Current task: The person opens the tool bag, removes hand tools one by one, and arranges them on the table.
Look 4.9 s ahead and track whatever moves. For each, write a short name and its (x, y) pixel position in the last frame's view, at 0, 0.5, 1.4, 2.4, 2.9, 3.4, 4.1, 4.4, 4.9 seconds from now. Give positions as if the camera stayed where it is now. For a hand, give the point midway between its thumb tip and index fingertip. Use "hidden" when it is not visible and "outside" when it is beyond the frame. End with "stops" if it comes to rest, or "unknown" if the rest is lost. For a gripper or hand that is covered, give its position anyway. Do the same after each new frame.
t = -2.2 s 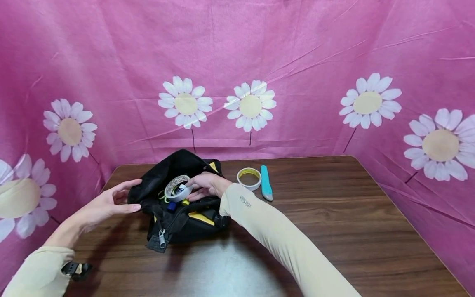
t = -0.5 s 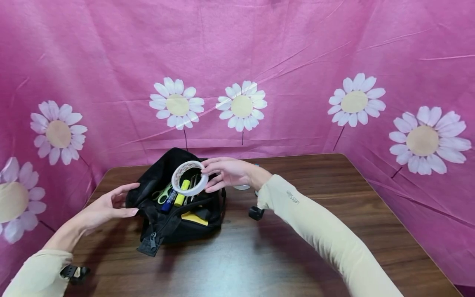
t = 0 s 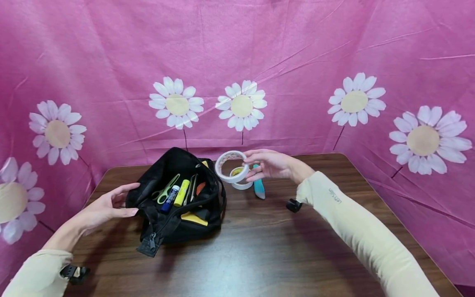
white tape roll with printed core: (232, 167) (269, 170) (276, 176) stops
right hand: (247, 161) (283, 164) (292, 174) (292, 170) (252, 153) (186, 165) (178, 177) (187, 176) (188, 179)

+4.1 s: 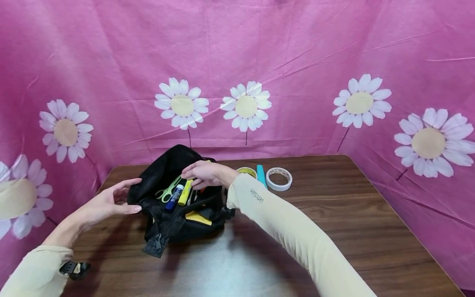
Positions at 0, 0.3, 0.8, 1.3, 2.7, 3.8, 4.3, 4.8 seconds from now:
orange tape roll: (205, 188) (205, 188) (205, 188) (205, 188) (198, 191) (183, 185) (207, 174) (257, 163)
right hand: (183, 177) (191, 175) (193, 179) (198, 178) (207, 191) (182, 180) (210, 166) (265, 157)

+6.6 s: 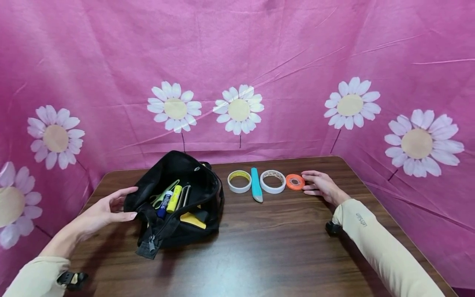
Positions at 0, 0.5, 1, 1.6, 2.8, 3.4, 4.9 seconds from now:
right hand: (309, 176) (309, 171) (257, 150) (179, 166) (182, 184) (182, 185) (175, 191)

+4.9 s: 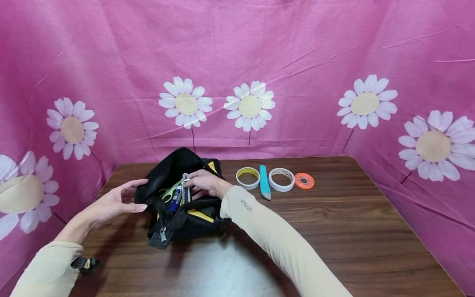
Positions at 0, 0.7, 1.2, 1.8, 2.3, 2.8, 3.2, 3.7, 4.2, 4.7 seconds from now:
black and white utility knife: (186, 189) (186, 186) (190, 169) (259, 155) (310, 164) (322, 179) (326, 182) stops
right hand: (184, 186) (180, 179) (185, 153) (259, 133) (310, 147) (323, 164) (329, 166) (327, 165) (324, 170) (324, 170)

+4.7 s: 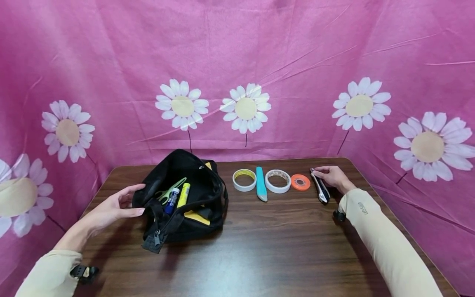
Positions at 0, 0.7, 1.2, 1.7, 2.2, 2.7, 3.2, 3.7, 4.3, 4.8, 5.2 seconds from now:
yellow glue stick: (183, 195) (183, 195) (183, 195) (183, 195) (183, 195) (183, 193) (185, 194) (182, 196) (180, 196) (188, 187) (213, 184)
right hand: (321, 172) (309, 157) (231, 142) (185, 173) (182, 183) (183, 190) (184, 194) (182, 195) (180, 194) (188, 179) (214, 174)

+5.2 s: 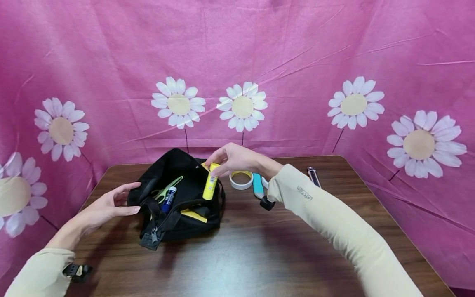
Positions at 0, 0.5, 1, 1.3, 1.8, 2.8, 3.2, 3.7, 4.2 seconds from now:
yellow glue stick: (211, 181) (232, 180) (237, 182) (233, 182) (226, 190) (226, 189) (226, 194) (226, 194) hidden
right hand: (212, 173) (235, 171) (248, 179) (242, 186) (231, 197) (234, 198) (222, 187) (182, 176) (174, 186)

